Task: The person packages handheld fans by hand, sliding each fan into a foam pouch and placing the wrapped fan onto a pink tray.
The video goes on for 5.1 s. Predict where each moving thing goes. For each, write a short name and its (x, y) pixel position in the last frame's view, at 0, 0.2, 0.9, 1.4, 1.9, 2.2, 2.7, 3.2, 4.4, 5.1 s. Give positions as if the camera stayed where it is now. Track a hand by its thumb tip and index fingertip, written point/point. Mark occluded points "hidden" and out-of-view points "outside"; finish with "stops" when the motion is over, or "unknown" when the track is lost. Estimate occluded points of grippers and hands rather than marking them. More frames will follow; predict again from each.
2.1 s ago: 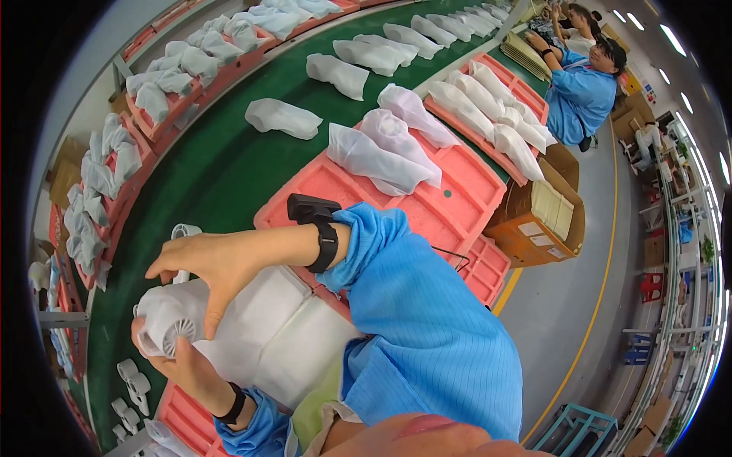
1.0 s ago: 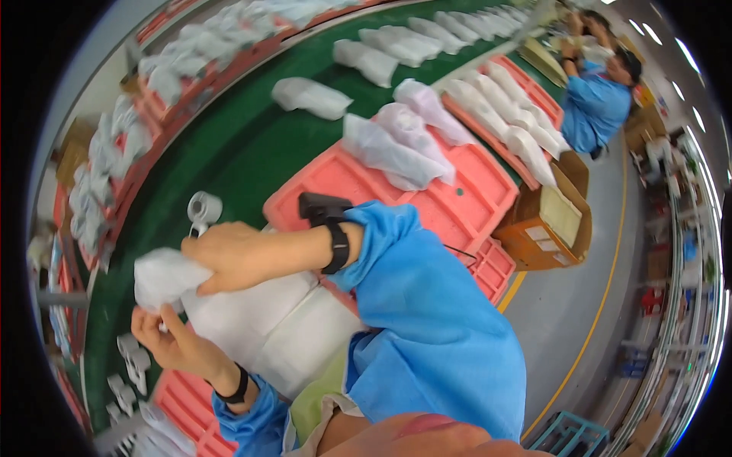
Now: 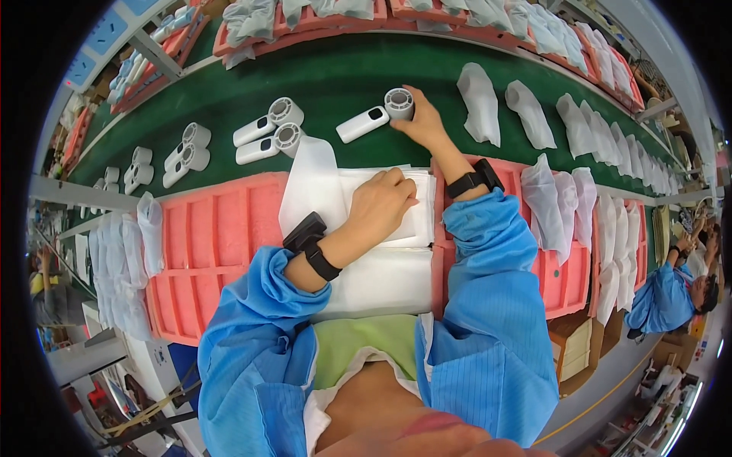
white handheld fan: (379, 114) (375, 126) (480, 146) (369, 154) (373, 135) (355, 153) (358, 143) (300, 150) (421, 90) hidden
white foam pouch: (366, 208) (360, 211) (381, 211) (312, 150) (304, 154) (304, 147) (327, 144) (271, 142) (419, 90) (380, 102)
white handheld fan: (269, 145) (269, 145) (269, 145) (269, 145) (269, 145) (269, 145) (269, 145) (269, 145) (269, 145) (379, 133)
left hand: (415, 202)/(408, 197) (413, 204)/(407, 197) (404, 201)/(397, 197) (331, 138)/(336, 140) (325, 141)/(332, 141) (311, 131)/(317, 129) (368, 186)/(378, 163) (347, 168)/(330, 122) (413, 213)/(401, 200) (368, 163)/(365, 167)
right hand: (396, 119)/(407, 88) (390, 132)/(397, 105) (491, 159)/(500, 113) (385, 182)/(377, 118) (382, 170)/(380, 99) (370, 179)/(360, 117) (372, 161)/(366, 107) (356, 178)/(358, 129) (432, 126)/(443, 99) (472, 149)/(478, 98)

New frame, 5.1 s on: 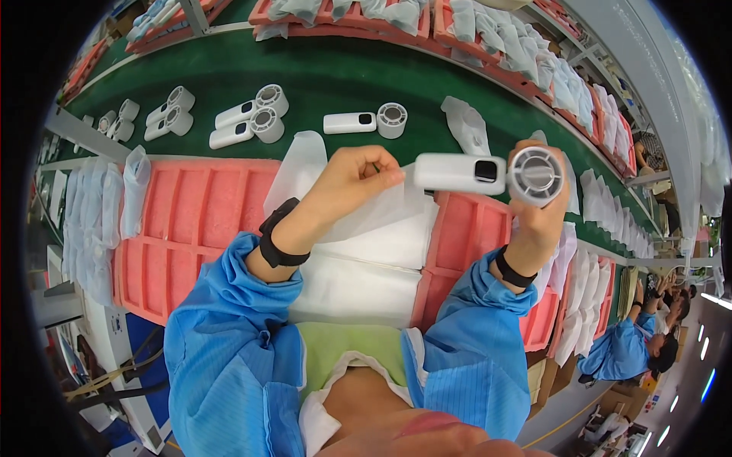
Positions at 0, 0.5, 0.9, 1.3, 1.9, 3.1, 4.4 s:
white handheld fan: (489, 175) (377, 182) (398, 157) (368, 165) (382, 144) hidden hidden
white foam pouch: (372, 208) (369, 144) (405, 146) (379, 151) (421, 142) (502, 161) (502, 161)
white handheld fan: (366, 121) (366, 121) (366, 121) (366, 121) (366, 121) (430, 136) (382, 166)
white foam pouch: hidden hidden hidden hidden hidden (357, 222) (352, 136)
left hand: (399, 179)/(393, 181) (380, 157)/(382, 157) (417, 203)/(420, 187) (401, 194)/(402, 136) (394, 169)/(384, 153) (396, 201)/(390, 199) (387, 198)/(390, 185)
right hand: (504, 193)/(520, 148) (385, 192)/(388, 139) (411, 170)/(435, 123) (392, 200)/(419, 130) (412, 177)/(414, 149) (447, 155)/(455, 126) (382, 186)/(389, 130)

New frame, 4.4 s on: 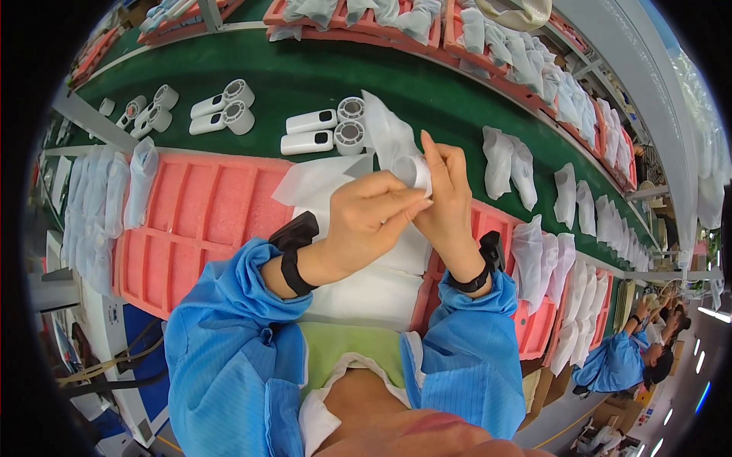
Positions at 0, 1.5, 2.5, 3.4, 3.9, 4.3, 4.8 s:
white handheld fan: (412, 174) (449, 123) hidden hidden hidden hidden hidden
white foam pouch: (393, 143) (449, 127) (525, 173) stops
white handheld fan: (324, 141) (324, 141) (324, 141) (324, 141) (324, 141) (368, 146) (410, 154)
white foam pouch: (320, 179) (342, 180) (335, 188) (402, 200) (463, 154) (421, 133) (405, 157)
left hand: (414, 204)/(419, 193) (356, 137)/(341, 128) (354, 144)/(345, 139) (384, 163)/(391, 148) (420, 175)/(432, 168) (394, 157)/(396, 144) (378, 148)/(371, 143)
right hand: (405, 193)/(418, 140) (441, 163)/(447, 154) (381, 186)/(375, 177) (424, 180)/(429, 140) (503, 148)/(502, 140) (475, 157)/(485, 150) (455, 170)/(458, 158)

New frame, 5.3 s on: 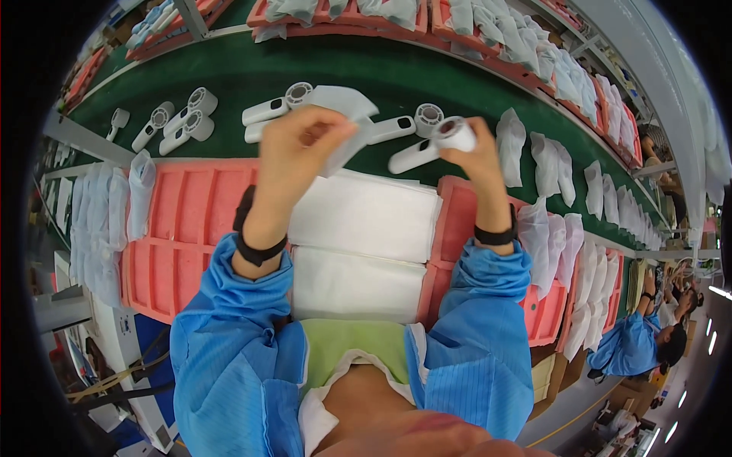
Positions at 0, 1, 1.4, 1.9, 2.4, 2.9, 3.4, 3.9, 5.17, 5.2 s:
white handheld fan: (432, 145) (403, 166) (421, 165) (381, 164) (387, 137) (400, 131) (505, 127) hidden hidden hidden
white foam pouch: (343, 120) (322, 127) (361, 140) (294, 144) (316, 133) (347, 126) (504, 127) (530, 157) stops
white handheld fan: (406, 125) (406, 125) (406, 125) (406, 125) (406, 125) (406, 125) (406, 125) (460, 139) (385, 172) (389, 168)
white foam pouch: hidden hidden hidden hidden hidden hidden (362, 212) (371, 217) (363, 141) (366, 139)
left hand: (338, 124)/(335, 119) (397, 161)/(398, 154) (420, 208)/(431, 192) (399, 187)/(399, 122) (391, 169)/(373, 144) (368, 140)/(355, 130) (420, 234)/(415, 221) (414, 227)/(406, 219) (374, 167)/(370, 153) (381, 179)/(383, 161)
right hand: (436, 153)/(447, 127) (396, 175)/(419, 137) (412, 165)/(447, 124) (394, 203)/(408, 142) (406, 173)/(419, 144) (411, 185)/(417, 147) (498, 152)/(514, 135) (475, 148)/(482, 124) (387, 185)/(401, 126) (390, 184)/(406, 124)

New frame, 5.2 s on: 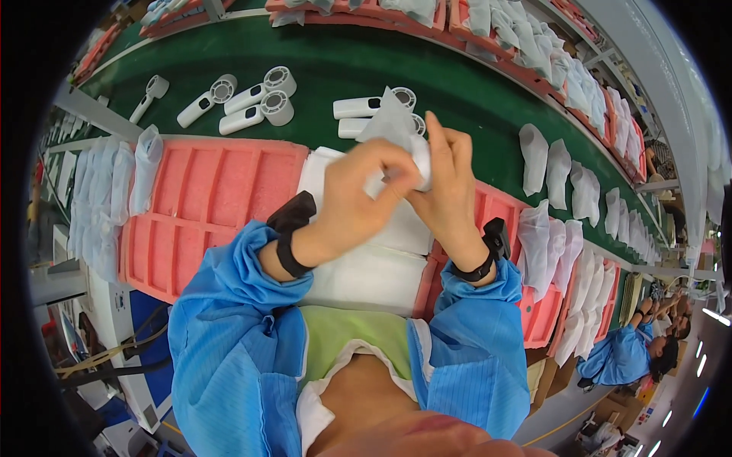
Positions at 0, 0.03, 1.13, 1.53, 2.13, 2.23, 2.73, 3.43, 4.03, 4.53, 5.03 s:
white handheld fan: (416, 163) (421, 160) (396, 133) (406, 131) (429, 157) (447, 128) hidden hidden hidden hidden hidden
white foam pouch: (392, 131) (396, 129) (400, 133) (406, 133) (432, 158) (451, 132) (552, 168) stops
white handheld fan: (355, 128) (355, 128) (355, 128) (355, 128) (355, 128) (372, 131) (429, 143) (470, 172) (442, 158) (430, 159) (401, 157)
white foam pouch: hidden hidden hidden hidden hidden hidden (370, 201) (395, 186) (384, 115) (413, 138) (402, 141)
left hand: (397, 158)/(395, 144) (403, 170)/(407, 153) (418, 178)/(406, 150) (398, 153)/(384, 141) (404, 142)/(396, 139) (414, 154)/(403, 146) (427, 225)/(421, 212) (410, 157)/(405, 161) (388, 133)/(384, 138) (421, 202)/(436, 191) (409, 190)/(417, 125)
right hand: (404, 177)/(425, 121) (407, 176)/(430, 120) (419, 171)/(437, 135) (416, 179)/(427, 156) (456, 184)/(453, 163) (476, 164)/(474, 149) (462, 152)/(470, 130) (476, 197)/(491, 145) (433, 178)/(463, 126) (418, 169)/(442, 124) (415, 195)/(444, 134)

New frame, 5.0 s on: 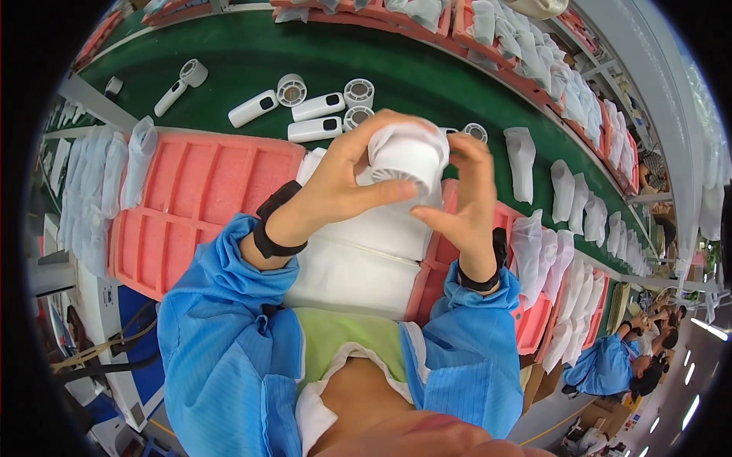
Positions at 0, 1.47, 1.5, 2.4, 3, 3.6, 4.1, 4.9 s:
white foam pouch: (407, 149) (536, 167) stops
white handheld fan: (470, 135) (472, 148) (469, 147) (453, 185) (443, 168) (410, 168) (423, 158) (439, 148)
white foam pouch: hidden (377, 207) (375, 206) (421, 158) (434, 133) (411, 152) (421, 158) (436, 149)
left hand: (412, 199)/(424, 134) (421, 227)/(417, 216) (419, 226)/(415, 216) (409, 147)/(408, 150) (424, 202)/(434, 196) (423, 201)/(436, 150) (434, 196)/(421, 157) (412, 157)/(395, 148)
right hand: (416, 204)/(449, 144) (489, 152)/(504, 137) (484, 155)/(497, 138) (445, 212)/(458, 163) (428, 181)/(466, 126) (418, 204)/(439, 143) (426, 183)/(432, 152) (427, 196)/(439, 160)

